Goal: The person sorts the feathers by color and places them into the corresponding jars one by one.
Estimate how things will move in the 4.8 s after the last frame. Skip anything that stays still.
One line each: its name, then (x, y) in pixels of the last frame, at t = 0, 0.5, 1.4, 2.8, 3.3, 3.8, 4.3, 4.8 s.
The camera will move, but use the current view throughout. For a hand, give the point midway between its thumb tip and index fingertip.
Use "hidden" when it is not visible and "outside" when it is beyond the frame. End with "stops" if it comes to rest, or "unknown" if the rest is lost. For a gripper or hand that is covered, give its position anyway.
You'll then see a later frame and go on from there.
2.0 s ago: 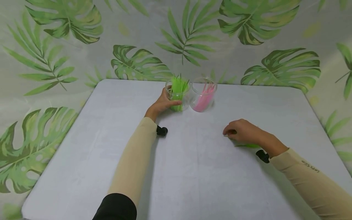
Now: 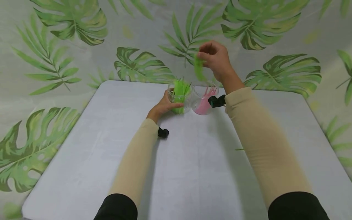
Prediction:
green feather: (199, 67) (180, 79) (180, 84) hidden hidden hidden hidden hidden
green feather: (240, 150) (240, 150) (240, 150) (240, 150) (252, 146) (246, 149) (244, 144) (245, 133)
right hand: (200, 53) (185, 60) (184, 70) (241, 137) (242, 150) (242, 150) (237, 143) (235, 132)

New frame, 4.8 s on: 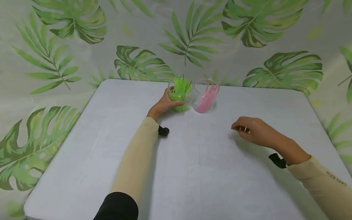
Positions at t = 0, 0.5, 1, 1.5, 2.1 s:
green feather: (246, 130) (230, 78) (193, 73) (181, 86) hidden
right hand: (236, 130) (226, 63) (202, 55) (185, 71) (194, 79)

